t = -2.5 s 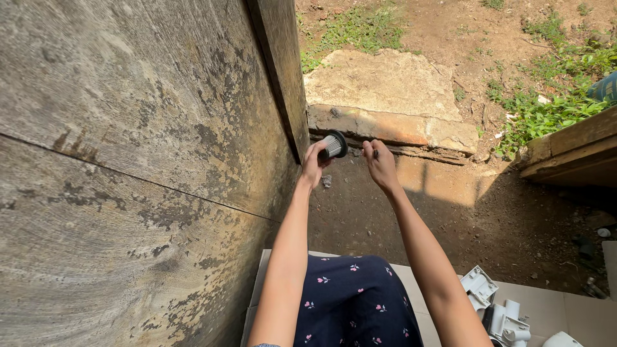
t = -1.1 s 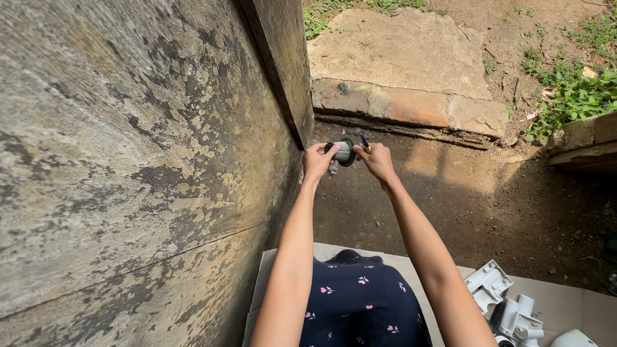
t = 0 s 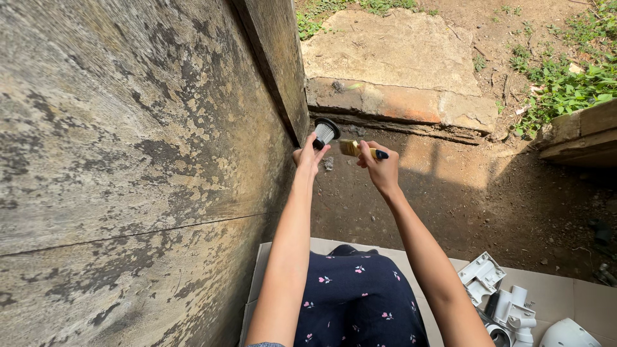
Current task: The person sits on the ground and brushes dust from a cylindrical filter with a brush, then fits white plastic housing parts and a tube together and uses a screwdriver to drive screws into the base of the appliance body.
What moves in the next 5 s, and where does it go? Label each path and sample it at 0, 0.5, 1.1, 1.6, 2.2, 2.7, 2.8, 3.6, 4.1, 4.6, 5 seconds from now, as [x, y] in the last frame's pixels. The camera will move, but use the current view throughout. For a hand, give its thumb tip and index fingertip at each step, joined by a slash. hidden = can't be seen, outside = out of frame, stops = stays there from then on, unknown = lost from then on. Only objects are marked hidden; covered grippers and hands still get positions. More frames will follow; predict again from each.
pleated cylindrical filter with black rim: [325, 133] [332, 131] [343, 150] [334, 145] [325, 137] [325, 135] [328, 135] [324, 124] stops
paintbrush with yellow and blue handle: [362, 150] [371, 158] [367, 146] [354, 138] [365, 135] [371, 137] [368, 132] [359, 147] [368, 136] [361, 144] [360, 143]
left hand: [316, 130]/[320, 138] [320, 128]/[329, 135] [354, 170]/[346, 132] [346, 156]/[325, 129] [342, 146]/[324, 125] [336, 138]/[318, 123] [338, 135]/[320, 121] [311, 115]/[319, 121] [314, 118]/[321, 119] [317, 118]/[321, 113] [316, 120]/[318, 109]
right hand: [362, 142]/[357, 146] [364, 137]/[366, 134] [351, 143]/[352, 142] [348, 134]/[348, 132] [361, 134]/[359, 131] [365, 136]/[364, 132] [364, 131]/[363, 127] [359, 137]/[357, 139] [366, 129]/[363, 133] [358, 133]/[355, 136] [357, 134]/[353, 137]

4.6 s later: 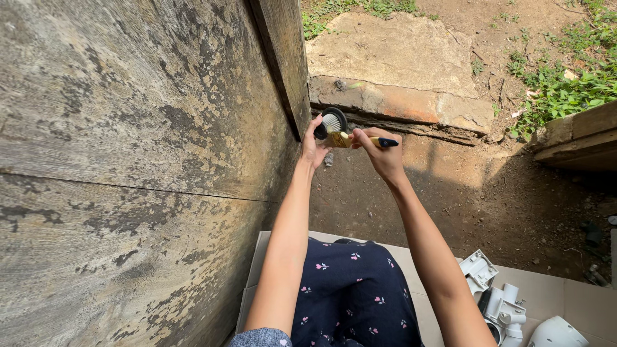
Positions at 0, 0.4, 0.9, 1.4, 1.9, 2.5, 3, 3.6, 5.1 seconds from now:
paintbrush with yellow and blue handle: [361, 141] [360, 140] [367, 138] [367, 131] [372, 127] [375, 127] [370, 127] [369, 130] [365, 144]
left hand: [318, 115]/[323, 111] [318, 117]/[320, 107] [318, 116]/[320, 105] [325, 114]/[322, 104] [324, 114]/[318, 102] [318, 112]/[311, 103] [320, 111]/[312, 101] [320, 110]/[313, 97] [329, 121]/[324, 112]
right hand: [358, 130]/[355, 132] [356, 131]/[353, 134] [362, 130]/[363, 131] [363, 132]/[364, 126] [369, 128]/[370, 121] [372, 128]/[373, 123] [369, 128]/[370, 123] [368, 128]/[368, 125] [359, 128]/[360, 128]

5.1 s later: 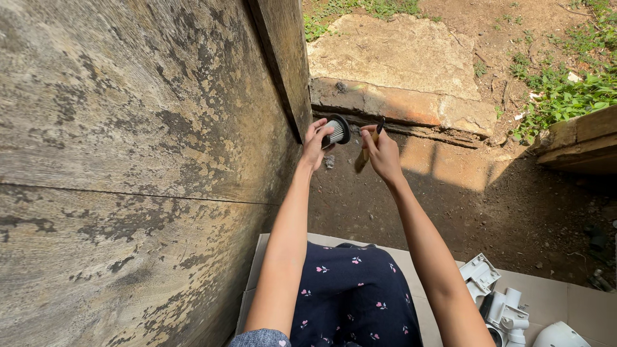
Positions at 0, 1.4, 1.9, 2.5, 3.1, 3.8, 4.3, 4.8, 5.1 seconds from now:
pleated cylindrical filter with black rim: [335, 130] [347, 106] [348, 107] [349, 105] [348, 100] [335, 122] [334, 119] [336, 123] [341, 127]
paintbrush with yellow and blue handle: [369, 147] [350, 114] [351, 127] [349, 118] [351, 123] [370, 123] [379, 128] [360, 134] [356, 142]
right hand: [363, 130]/[364, 130] [342, 104]/[351, 97] [341, 109]/[353, 105] [343, 104]/[354, 100] [348, 96]/[347, 107] [366, 106]/[365, 115] [377, 118]/[377, 124] [360, 128]/[362, 133] [358, 127]/[359, 131]

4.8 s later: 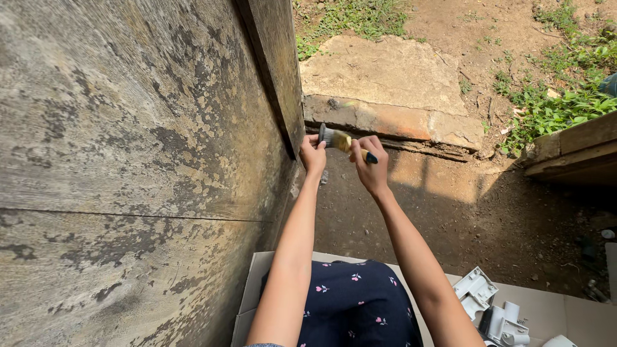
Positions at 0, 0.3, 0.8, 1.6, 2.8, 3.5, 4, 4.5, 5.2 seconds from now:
pleated cylindrical filter with black rim: [328, 137] [333, 140] [331, 142] [330, 144] [321, 165] [326, 169] [336, 165] [342, 167] [324, 150]
paintbrush with yellow and blue handle: [353, 147] [349, 154] [366, 148] [360, 160] [356, 159] [353, 157] [349, 167] [361, 187] [339, 161]
left hand: [324, 138]/[319, 134] [327, 140]/[321, 136] [326, 141]/[323, 138] [318, 149]/[318, 137] [308, 132]/[326, 139] [325, 136]/[328, 148] [327, 139]/[335, 141] [325, 142]/[333, 162] [303, 132]/[323, 148]
right hand: [353, 141]/[354, 146] [351, 140]/[352, 144] [360, 138]/[363, 141] [360, 145]/[358, 148] [352, 151]/[354, 150] [350, 146]/[352, 150] [328, 169]/[349, 162] [349, 152]/[342, 172] [335, 157]/[335, 160]

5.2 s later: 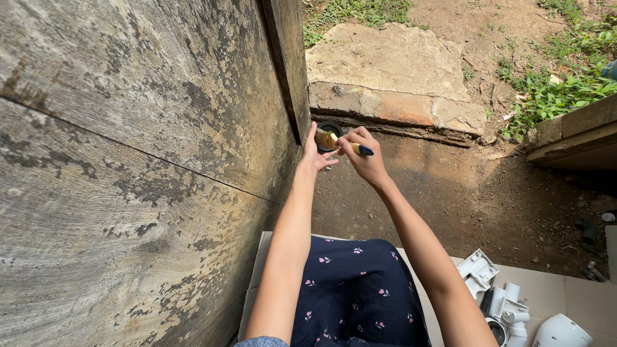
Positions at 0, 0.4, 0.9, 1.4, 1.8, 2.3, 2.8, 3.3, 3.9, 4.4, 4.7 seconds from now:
paintbrush with yellow and blue handle: [344, 144] [351, 138] [352, 138] [376, 129] [369, 133] [354, 145] [368, 135] [366, 134] [354, 145] [351, 146] [350, 152]
left hand: [309, 117]/[328, 135] [308, 118]/[335, 124] [314, 115]/[325, 127] [346, 141]/[328, 121] [340, 152]/[325, 125] [333, 157]/[329, 126] [330, 154]/[327, 123] [334, 129]/[307, 120] [320, 117]/[314, 128] [308, 120]/[328, 132] [307, 119]/[330, 131]
right hand: [341, 140]/[340, 143] [349, 132]/[347, 133] [347, 133]/[348, 138] [369, 126]/[370, 126] [360, 136]/[362, 130] [349, 142]/[352, 138] [357, 132]/[360, 130] [360, 134]/[363, 129] [350, 144]/[352, 141] [346, 146]/[347, 142] [343, 153]/[343, 147]

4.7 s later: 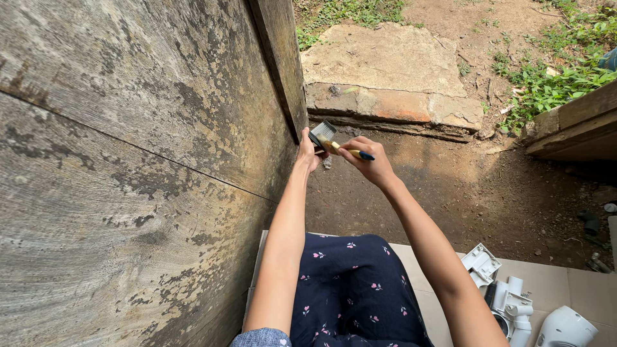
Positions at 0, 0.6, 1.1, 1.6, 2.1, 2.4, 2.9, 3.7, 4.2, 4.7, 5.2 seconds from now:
pleated cylindrical filter with black rim: [322, 134] [323, 135] [319, 135] [319, 135] [319, 131] [320, 134] [322, 135] [328, 144] [336, 143] [325, 149] [328, 153]
paintbrush with yellow and blue handle: [347, 150] [351, 139] [347, 138] [346, 150] [344, 152] [351, 134] [345, 144] [360, 155] [348, 152] [336, 146] [341, 136]
left hand: [304, 119]/[328, 131] [306, 121]/[332, 134] [299, 124]/[327, 134] [300, 127]/[328, 136] [302, 127]/[332, 135] [303, 129]/[334, 136] [308, 118]/[310, 130] [338, 152]/[316, 127] [335, 160]/[330, 129] [327, 166]/[315, 143] [332, 151]/[318, 141]
right hand: [341, 151]/[341, 146] [345, 142]/[346, 137] [343, 144]/[344, 138] [340, 152]/[341, 147] [342, 155]/[343, 149] [345, 141]/[346, 135] [341, 141]/[343, 136] [354, 134]/[354, 142] [325, 143]/[338, 134] [316, 141]/[330, 125] [339, 124]/[340, 124]

